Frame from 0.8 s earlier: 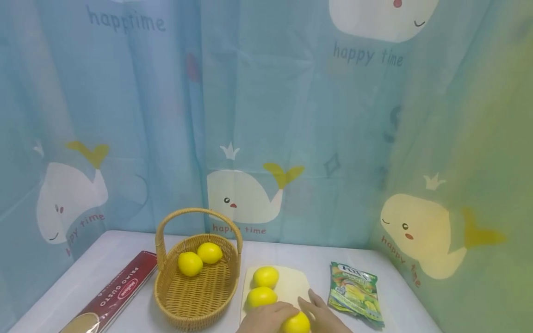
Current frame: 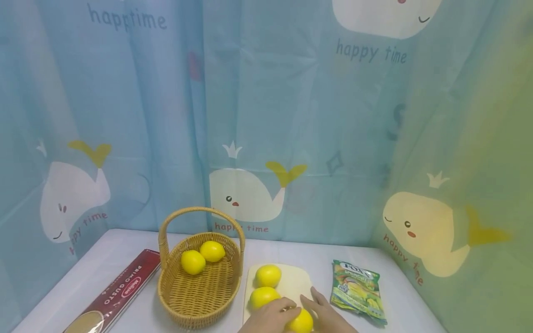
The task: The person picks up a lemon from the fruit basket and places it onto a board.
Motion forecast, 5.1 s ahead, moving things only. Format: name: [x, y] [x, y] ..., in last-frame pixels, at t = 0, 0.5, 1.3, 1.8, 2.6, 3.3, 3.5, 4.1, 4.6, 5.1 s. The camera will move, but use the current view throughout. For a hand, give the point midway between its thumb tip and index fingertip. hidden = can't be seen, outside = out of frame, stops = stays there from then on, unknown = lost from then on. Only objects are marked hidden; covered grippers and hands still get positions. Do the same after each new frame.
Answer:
yellow lemon: [298, 321] [300, 321] [293, 311] stops
yellow lemon: [193, 262] [193, 262] [193, 262] [193, 262] [196, 261] [199, 266] [197, 268] [199, 270] [198, 271] [198, 275]
left hand: [314, 326] [307, 325] [277, 281] [216, 251] [210, 260] [216, 266] [216, 267] [218, 268] [216, 272] [214, 273]

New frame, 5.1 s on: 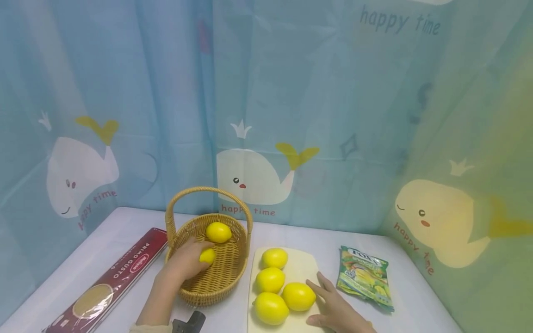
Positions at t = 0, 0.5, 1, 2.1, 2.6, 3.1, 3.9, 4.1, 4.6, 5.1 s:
yellow lemon: [205, 256] [207, 255] [248, 265] [302, 311] [305, 316] [305, 319] stops
left hand: [221, 255] [224, 254] [262, 264] [314, 310] [317, 314] [318, 318] [319, 322] [317, 322] [316, 321] [309, 304]

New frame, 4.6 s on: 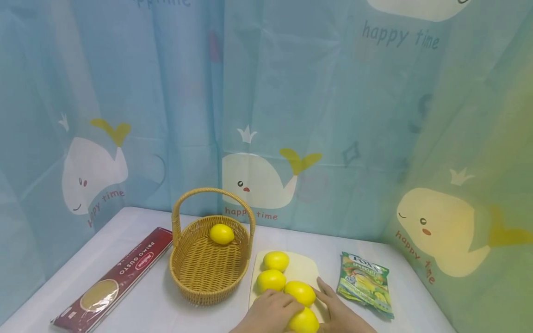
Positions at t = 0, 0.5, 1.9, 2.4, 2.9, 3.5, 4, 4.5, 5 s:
yellow lemon: [302, 321] [300, 320] outside [304, 318] [300, 320] stops
left hand: [315, 323] [308, 305] outside [316, 320] [316, 324] [318, 325] [297, 291] [242, 238] [236, 238]

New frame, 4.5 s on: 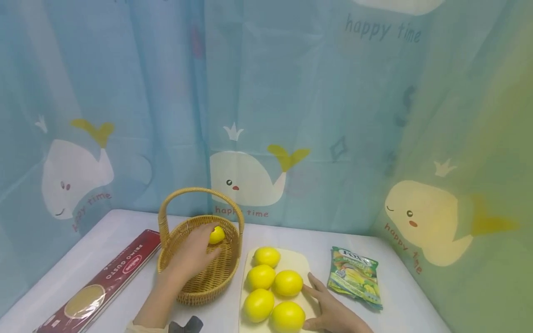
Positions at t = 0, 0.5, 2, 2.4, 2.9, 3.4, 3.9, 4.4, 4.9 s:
yellow lemon: [214, 235] [213, 234] [217, 245] [219, 246] [211, 251] [242, 270] [284, 253] [295, 257] [296, 262]
left hand: [231, 237] [226, 237] [232, 245] [234, 246] [226, 252] [254, 271] [296, 258] [307, 260] [308, 263]

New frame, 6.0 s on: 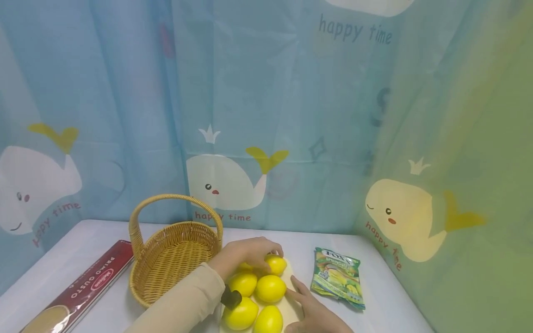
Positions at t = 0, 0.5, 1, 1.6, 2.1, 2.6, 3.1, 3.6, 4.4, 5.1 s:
left hand: [286, 267] [282, 262] [282, 256] [249, 250] [256, 258] [260, 263] [260, 260] [257, 261] [262, 260] [267, 259]

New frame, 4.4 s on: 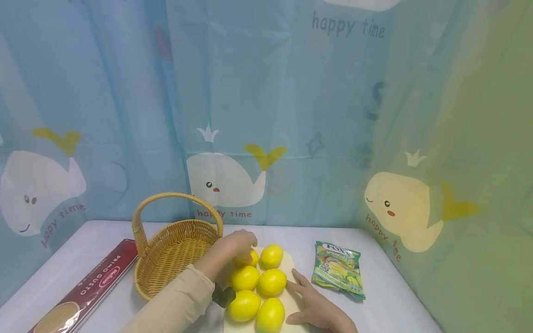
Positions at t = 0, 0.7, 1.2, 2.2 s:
left hand: [263, 255] [268, 253] [243, 271] [201, 279]

